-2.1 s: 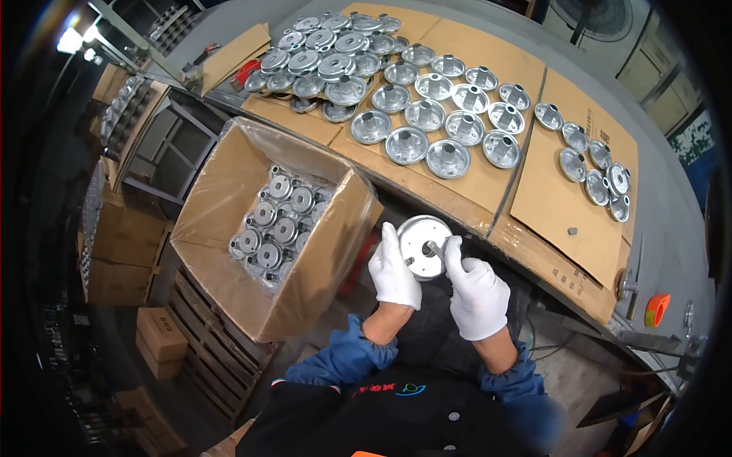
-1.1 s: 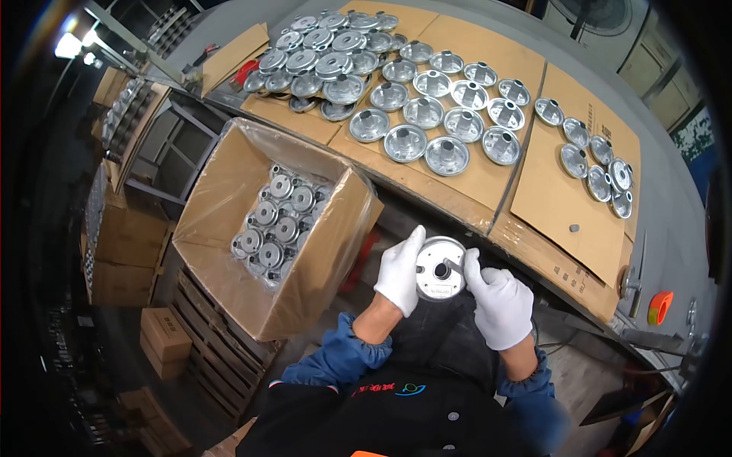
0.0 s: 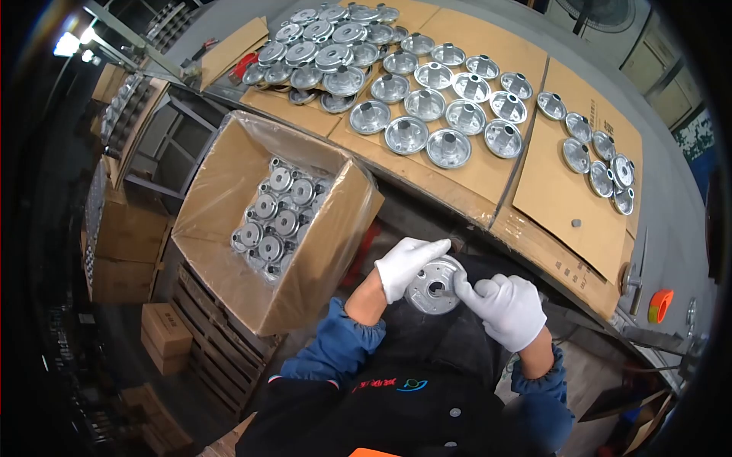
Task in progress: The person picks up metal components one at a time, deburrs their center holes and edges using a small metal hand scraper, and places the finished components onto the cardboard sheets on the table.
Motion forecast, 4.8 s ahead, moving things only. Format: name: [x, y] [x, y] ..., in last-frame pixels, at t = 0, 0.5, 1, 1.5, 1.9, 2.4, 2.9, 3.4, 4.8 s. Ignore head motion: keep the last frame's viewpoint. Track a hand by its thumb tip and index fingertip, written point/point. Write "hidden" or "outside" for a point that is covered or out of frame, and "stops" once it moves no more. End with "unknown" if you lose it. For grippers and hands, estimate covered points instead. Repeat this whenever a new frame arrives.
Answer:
round silver metal cover: [435, 286] [433, 286] [434, 244] [442, 250] [443, 255] [438, 245] [433, 235] [433, 233] [433, 220]
small metal hand scraper: [462, 290] [459, 291] [471, 262] [451, 264] [454, 263] [477, 247] [456, 256] [467, 248] [620, 281]
left hand: [445, 240]/[453, 258] [448, 246]/[453, 265] [402, 210]/[427, 218] [410, 214]/[434, 226] [415, 218]/[437, 230] [406, 215]/[428, 222] [391, 223]/[414, 220] [388, 235]/[410, 222] [387, 207]/[416, 200]
right hand: [486, 304]/[465, 276] [487, 303]/[462, 280] [485, 286]/[482, 249] [475, 285]/[462, 250] [475, 290]/[458, 255] [495, 275]/[485, 236] [470, 288]/[469, 244] [477, 270]/[478, 228] [623, 281]/[632, 264]

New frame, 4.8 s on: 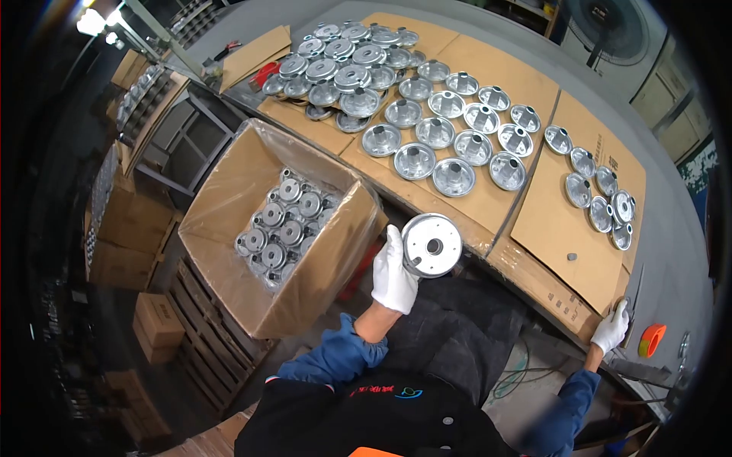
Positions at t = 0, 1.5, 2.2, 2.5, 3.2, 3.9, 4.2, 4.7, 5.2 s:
round silver metal cover: [431, 246] [488, 202] stops
round silver metal cover: [600, 214] [620, 214] [574, 258] [519, 271] [463, 275] [435, 267] [416, 256] [417, 254] [429, 259]
small metal hand scraper: [612, 314] [607, 333] stops
small gray abrasive piece: [572, 256] [572, 256] [572, 256] [572, 256] [572, 256] [572, 256] [572, 252] [563, 260] [462, 269]
left hand: [390, 230]/[418, 226] [470, 250]/[479, 238] [490, 243]/[494, 240] [477, 250]/[490, 258] [433, 244]/[448, 243] [412, 231]/[430, 237] [393, 222]/[411, 232] [394, 220]/[412, 229] [402, 227]/[423, 239]
right hand: [615, 314]/[625, 298] [608, 224]/[618, 221] [537, 267]/[538, 253] [477, 280]/[479, 261] [507, 268]/[479, 263] [508, 263]/[513, 248] [570, 262]/[577, 245] [557, 258]/[561, 259] [455, 278]/[468, 259]

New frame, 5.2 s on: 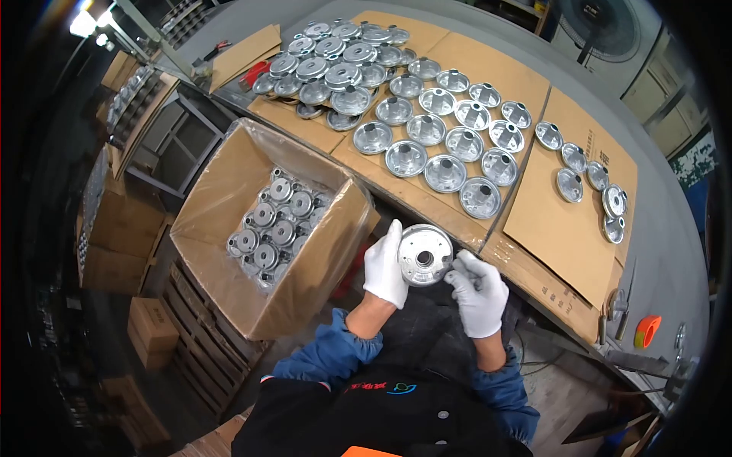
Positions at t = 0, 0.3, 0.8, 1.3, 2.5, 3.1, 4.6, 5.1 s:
round silver metal cover: [424, 255] [427, 260] [435, 273] [433, 272] [433, 265] [444, 282] [453, 268] [451, 268]
small gray abrasive piece: [456, 265] [446, 262] [450, 267] [448, 272] [485, 270] [455, 267] [454, 275] [451, 281]
left hand: [396, 224]/[417, 236] [399, 230]/[420, 238] [411, 239]/[429, 249] [412, 240]/[428, 249] [403, 233]/[423, 245] [428, 246]/[443, 254] [421, 244]/[442, 254] [420, 241]/[441, 253]
right hand: [449, 273]/[462, 255] [442, 279]/[453, 253] [451, 282]/[457, 259] [451, 291]/[453, 265] [484, 279]/[492, 263] [462, 281]/[463, 257] [447, 298]/[449, 278] [444, 303]/[446, 281]

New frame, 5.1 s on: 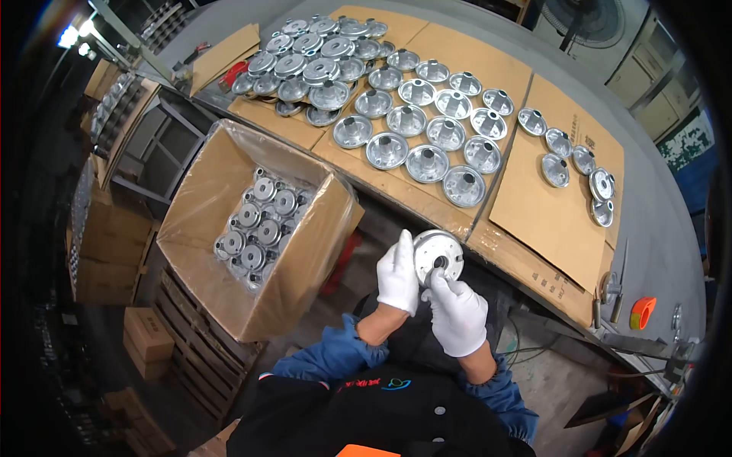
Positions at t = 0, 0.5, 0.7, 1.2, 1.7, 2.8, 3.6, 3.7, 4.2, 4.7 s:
round silver metal cover: [437, 258] [440, 260] [447, 265] [439, 252] [426, 246] [440, 280] [449, 273] [446, 259] [426, 229] [439, 239]
small gray abrasive piece: [437, 272] [439, 268] hidden hidden hidden hidden hidden hidden hidden [470, 262]
left hand: [403, 232]/[425, 243] [407, 236]/[428, 245] [417, 246]/[432, 261] [404, 234]/[426, 237] [387, 226]/[410, 227] [423, 242]/[436, 252] [438, 247]/[444, 260] [455, 259]/[446, 256] [391, 209]/[411, 209] [405, 218]/[425, 217]
right hand: [431, 294]/[432, 271] [435, 291]/[435, 269] [434, 288]/[435, 268] [449, 286]/[451, 279] [443, 303]/[447, 288] [454, 273]/[451, 264] [446, 286]/[444, 278] [462, 282]/[459, 274] [422, 320]/[421, 314] [466, 281]/[472, 273]

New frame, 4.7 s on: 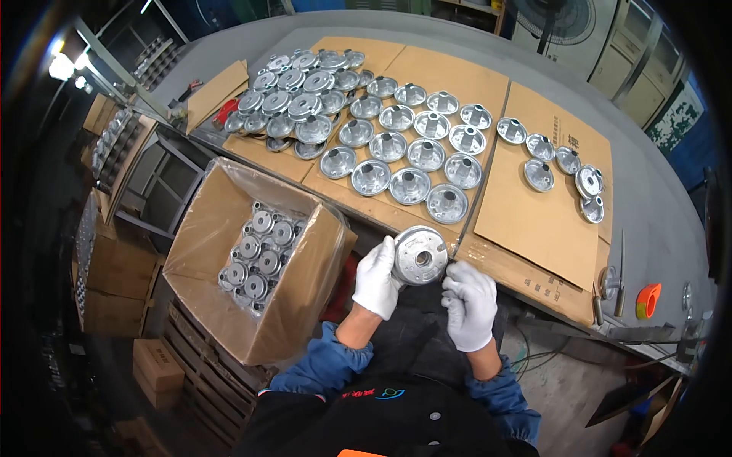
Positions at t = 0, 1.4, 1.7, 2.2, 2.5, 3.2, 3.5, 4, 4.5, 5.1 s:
round silver metal cover: [420, 256] [429, 279] [428, 279] [427, 282] [427, 284] [419, 273] [411, 260] [406, 229] [371, 95] [391, 98]
small gray abrasive piece: [448, 274] [445, 275] [445, 275] [442, 281] [442, 282] [470, 281] hidden hidden hidden hidden
left hand: [385, 239]/[405, 237] [400, 249]/[418, 255] [398, 249]/[415, 255] [397, 251]/[416, 260] [400, 254]/[418, 262] [384, 244]/[405, 248] [375, 235]/[392, 239] [375, 210]/[390, 209] [353, 90]/[361, 90] [372, 92]/[376, 89]
right hand: [446, 293]/[451, 285] [443, 287]/[450, 274] [443, 289]/[450, 276] [443, 293]/[448, 280] [443, 295]/[447, 283] [472, 289]/[472, 278] [407, 345]/[405, 335] [510, 277]/[512, 272] [578, 261]/[579, 258] [577, 261]/[579, 259]

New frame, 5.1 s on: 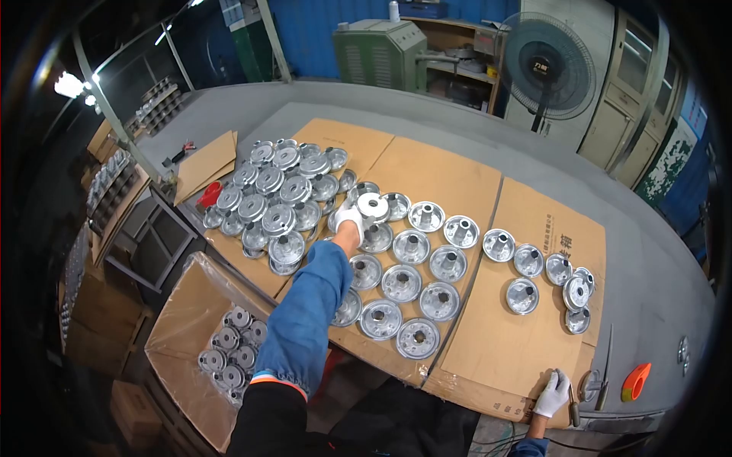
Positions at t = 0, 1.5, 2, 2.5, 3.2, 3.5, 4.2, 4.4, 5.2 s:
round silver metal cover: [522, 296] [496, 313] [408, 366] [378, 394] [373, 412] [375, 415] [375, 417] [374, 424] [359, 419]
left hand: [351, 202]/[356, 197] [491, 308]/[496, 305] [410, 393]/[416, 376] [381, 415]/[384, 397] [373, 434]/[377, 416] [379, 436]/[380, 418] [380, 438]/[381, 420] [367, 426]/[379, 410] [332, 405]/[362, 402]
right hand: [555, 375]/[558, 372] [558, 383]/[569, 371] [483, 401]/[492, 390] [410, 412]/[405, 396] [401, 420]/[389, 416] [404, 419]/[392, 415] [401, 426]/[392, 416] [400, 429]/[395, 416] [388, 437]/[383, 421]

